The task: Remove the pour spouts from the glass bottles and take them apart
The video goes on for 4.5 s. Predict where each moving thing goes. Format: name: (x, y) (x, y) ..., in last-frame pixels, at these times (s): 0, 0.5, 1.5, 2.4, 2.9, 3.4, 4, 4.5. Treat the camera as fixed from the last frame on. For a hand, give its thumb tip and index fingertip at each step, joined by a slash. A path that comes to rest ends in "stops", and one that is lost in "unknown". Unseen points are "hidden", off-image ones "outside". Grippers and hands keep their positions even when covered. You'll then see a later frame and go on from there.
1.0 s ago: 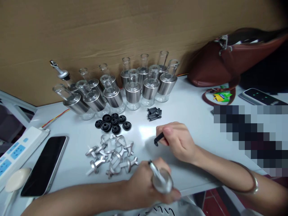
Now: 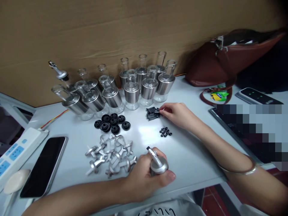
silver pour spout: (158, 163) (158, 163) (159, 164) (151, 151) (153, 154) (153, 155) stops
small black spout tip cap: (148, 148) (149, 148) (153, 151) (155, 145) (156, 142) (161, 125) (163, 125) (163, 128)
left hand: (176, 174)/(163, 170) (177, 174)/(164, 170) (174, 179)/(161, 171) (157, 150)/(160, 158) (164, 155)/(160, 157) (167, 156)/(161, 158) (167, 157)/(162, 159) (169, 158)/(162, 159)
right hand: (161, 111)/(159, 112) (163, 109)/(156, 109) (151, 148)/(149, 157) (148, 139)/(158, 148) (149, 135)/(161, 148) (160, 120)/(157, 121) (169, 126)/(162, 127) (172, 128)/(163, 130)

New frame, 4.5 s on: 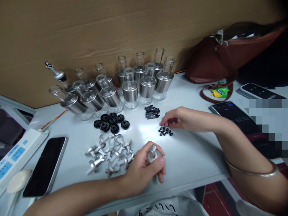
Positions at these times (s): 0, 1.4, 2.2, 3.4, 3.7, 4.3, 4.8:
silver pour spout: (153, 154) (159, 153) (156, 142) (160, 112) (152, 120) (152, 120) (149, 122)
black ribbed rubber stopper: hidden (155, 159) (150, 144) (122, 113) (113, 118) (119, 115) (119, 116)
left hand: (167, 156)/(161, 157) (163, 158)/(161, 151) (155, 150)/(143, 145) (119, 118)/(121, 112) (111, 119)/(114, 116) (119, 115)/(117, 115) (118, 115)/(116, 115)
right hand: (171, 126)/(163, 128) (148, 143)/(166, 151) (156, 139)/(167, 151) (165, 113)/(163, 123) (156, 120)/(156, 127) (155, 121)/(155, 128) (152, 123)/(153, 129)

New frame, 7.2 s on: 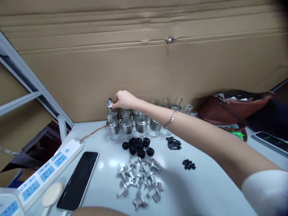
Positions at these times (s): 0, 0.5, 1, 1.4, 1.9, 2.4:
glass bottle with steel sleeve: (113, 116) (113, 106) (202, 154) (195, 189) (201, 202) (194, 208)
silver pour spout with black stopper: (110, 105) (110, 89) (206, 106) (201, 156) (212, 173) (212, 162)
black spout lever: (110, 100) (110, 83) (213, 85) (203, 145) (213, 158) (210, 145)
right hand: (112, 108)/(116, 104) (109, 98)/(113, 95) (196, 110)/(191, 112) (205, 162)/(190, 161) (188, 177)/(195, 175) (205, 154)/(205, 171)

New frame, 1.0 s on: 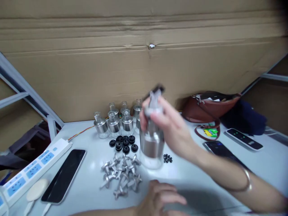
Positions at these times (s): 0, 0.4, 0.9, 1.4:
glass bottle with steel sleeve: (152, 144) (164, 177) (166, 186) (164, 193)
silver pour spout with black stopper: (154, 107) (166, 148) (171, 161) (171, 152)
black spout lever: (154, 92) (167, 138) (171, 149) (168, 138)
left hand: outside (178, 196)/(156, 157) (182, 202)/(177, 178) outside/(177, 204)
right hand: (149, 110)/(148, 111) (168, 152)/(160, 153) (153, 165)/(160, 163) (166, 145)/(168, 160)

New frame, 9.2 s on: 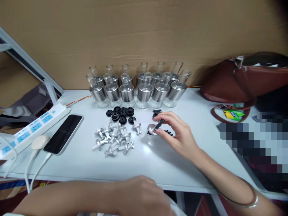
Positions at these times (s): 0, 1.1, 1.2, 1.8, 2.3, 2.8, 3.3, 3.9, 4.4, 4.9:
silver pour spout with black stopper: (153, 129) (150, 146) (151, 146) (154, 151) (155, 149) (156, 148) (154, 147) (151, 147) (153, 148) (159, 148)
black spout lever: (159, 125) (153, 142) (154, 143) (155, 144) (158, 133) (166, 114) (163, 114) hidden hidden hidden
left hand: outside/(173, 211) (153, 143)/(156, 167) (155, 144)/(157, 168) (155, 145)/(154, 171) (161, 148)/(154, 170) (158, 145)/(158, 166) (155, 144)/(156, 164) (151, 140)/(149, 158) (153, 140)/(153, 161) (159, 147)/(157, 150)
right hand: (156, 128)/(154, 121) (153, 142)/(153, 141) (154, 142)/(155, 143) (154, 143)/(159, 148) (158, 132)/(158, 145) (168, 111)/(174, 113) (165, 112)/(168, 119) (155, 133)/(155, 140) (154, 131)/(166, 141) (156, 130)/(168, 139)

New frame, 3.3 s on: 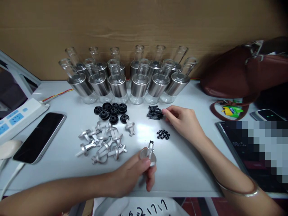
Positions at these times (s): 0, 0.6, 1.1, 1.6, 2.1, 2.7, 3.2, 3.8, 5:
silver pour spout with black stopper: (148, 156) (145, 154) (148, 156) (154, 156) (147, 146) (152, 150) stops
small black spout tip cap: (151, 142) hidden hidden hidden hidden hidden (159, 123) (161, 129) hidden
left hand: (150, 154)/(151, 174) (145, 148)/(143, 167) (147, 147)/(147, 170) (154, 158)/(152, 156) (140, 136)/(149, 150) (146, 147)/(151, 152) (146, 146)/(149, 155) (147, 148)/(150, 156) (146, 143)/(149, 154)
right hand: (162, 110)/(165, 118) (150, 139)/(150, 145) (149, 137)/(163, 147) (152, 134)/(165, 145) (153, 130)/(160, 142) (152, 133)/(155, 141) (163, 122)/(158, 122) (167, 128)/(161, 131) (157, 141)/(156, 134)

